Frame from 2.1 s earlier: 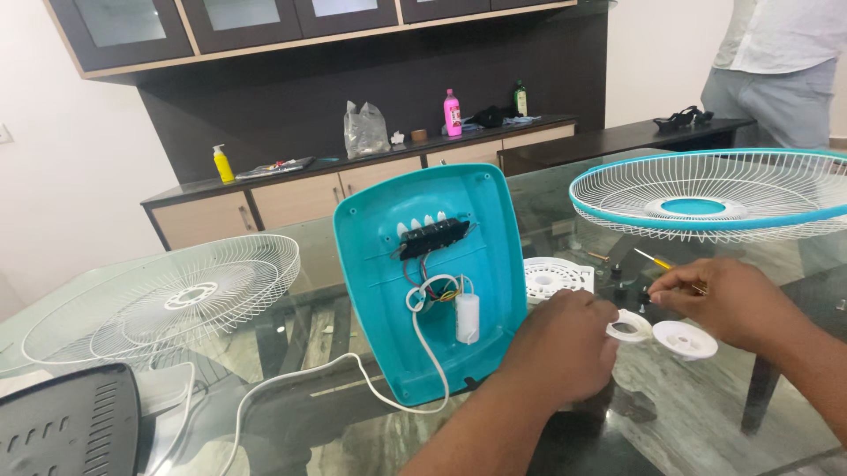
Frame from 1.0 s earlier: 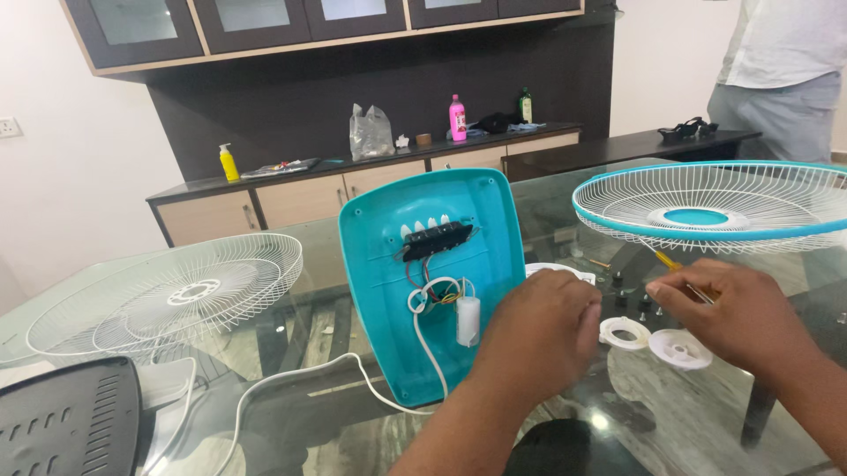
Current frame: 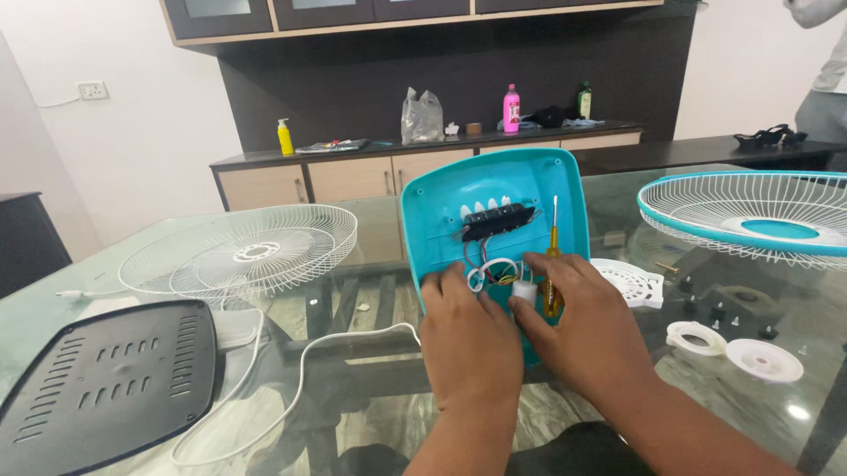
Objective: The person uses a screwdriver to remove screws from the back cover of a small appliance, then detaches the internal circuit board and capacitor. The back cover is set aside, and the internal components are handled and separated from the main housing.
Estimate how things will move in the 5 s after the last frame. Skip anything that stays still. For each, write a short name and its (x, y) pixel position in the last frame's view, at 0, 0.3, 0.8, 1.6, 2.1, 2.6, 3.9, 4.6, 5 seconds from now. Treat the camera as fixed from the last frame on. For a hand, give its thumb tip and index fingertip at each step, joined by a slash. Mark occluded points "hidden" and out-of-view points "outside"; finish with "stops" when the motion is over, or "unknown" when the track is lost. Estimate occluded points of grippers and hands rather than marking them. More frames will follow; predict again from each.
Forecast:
yellow screwdriver: (553, 257) (551, 270) (549, 275) (545, 275) (551, 277) (548, 281) (572, 259) stops
white cylindrical capacitor: (524, 296) (515, 302) (514, 297) (514, 305) (521, 311) (520, 313) hidden hidden (514, 343)
left hand: (483, 296)/(455, 267) (484, 307)/(455, 287) (481, 313)/(460, 294) (483, 283)/(460, 280) (482, 286)/(461, 261) (478, 290)/(457, 278) (517, 282)/(523, 258) (519, 276)/(517, 295) (449, 216)/(413, 189)
right hand: (517, 303)/(529, 256) (516, 311)/(528, 273) (509, 308)/(531, 282) (517, 319)/(528, 289) (524, 321)/(533, 295) (522, 327)/(534, 300) (538, 296)/(539, 267) (540, 299)/(546, 285) (543, 290)/(546, 285)

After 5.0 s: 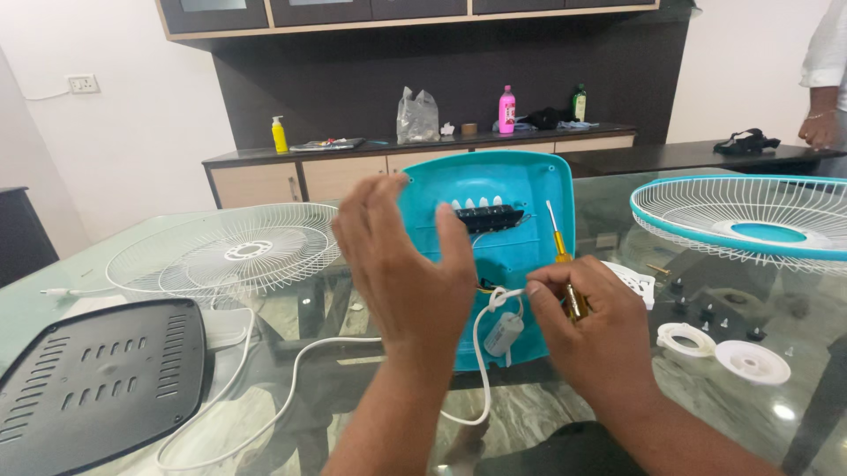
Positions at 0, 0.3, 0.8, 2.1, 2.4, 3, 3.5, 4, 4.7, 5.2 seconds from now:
yellow screwdriver: (564, 260) (559, 244) (521, 187) (584, 236) (618, 239) (547, 280) (525, 294) (553, 269) (520, 313) (532, 293)
white cylindrical capacitor: (503, 333) (503, 333) (503, 333) (503, 333) (503, 333) (503, 333) (503, 333) (503, 333) (508, 373) (519, 370)
black switch board with white buttons: (488, 218) (488, 218) (483, 226) (531, 257) (557, 256) (504, 317) (481, 329) (468, 385) stops
left hand: (441, 215)/(405, 188) (429, 203)/(423, 201) (432, 228)/(451, 216) (427, 214)/(448, 221) (406, 205)/(437, 223) (402, 204)/(435, 241) (424, 212)/(456, 236) (443, 228)/(462, 245) (421, 222)/(428, 253) (426, 231)/(430, 253)
right hand: (535, 290)/(538, 285) (523, 275)/(526, 262) (500, 253)/(497, 203) (535, 287)/(550, 241) (553, 280)/(581, 245) (514, 346)/(522, 300) (492, 363)/(494, 307) (532, 325)/(527, 292) (499, 374)/(495, 316) (512, 328)/(513, 277)

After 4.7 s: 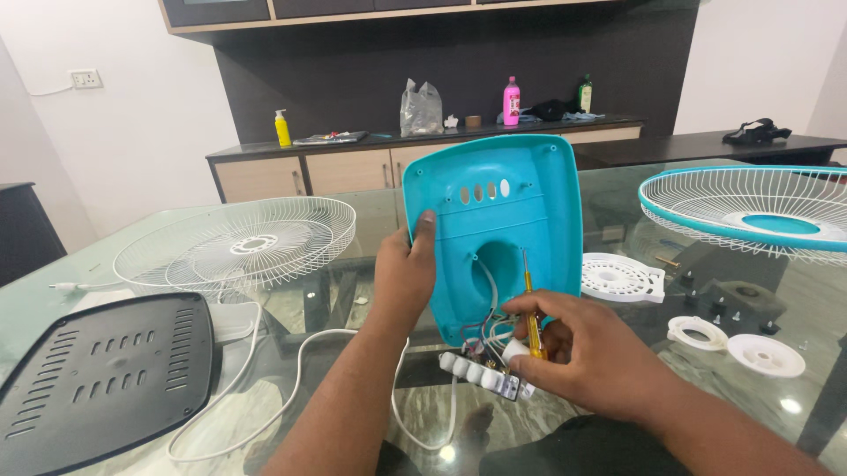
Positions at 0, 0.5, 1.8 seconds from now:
yellow screwdriver: (531, 304) (543, 285) (597, 264)
left hand: (430, 212)/(437, 244) (435, 222)/(439, 245) (454, 246)/(427, 204)
right hand: (508, 365)/(505, 308) (522, 319)/(523, 268) (582, 266)/(573, 258)

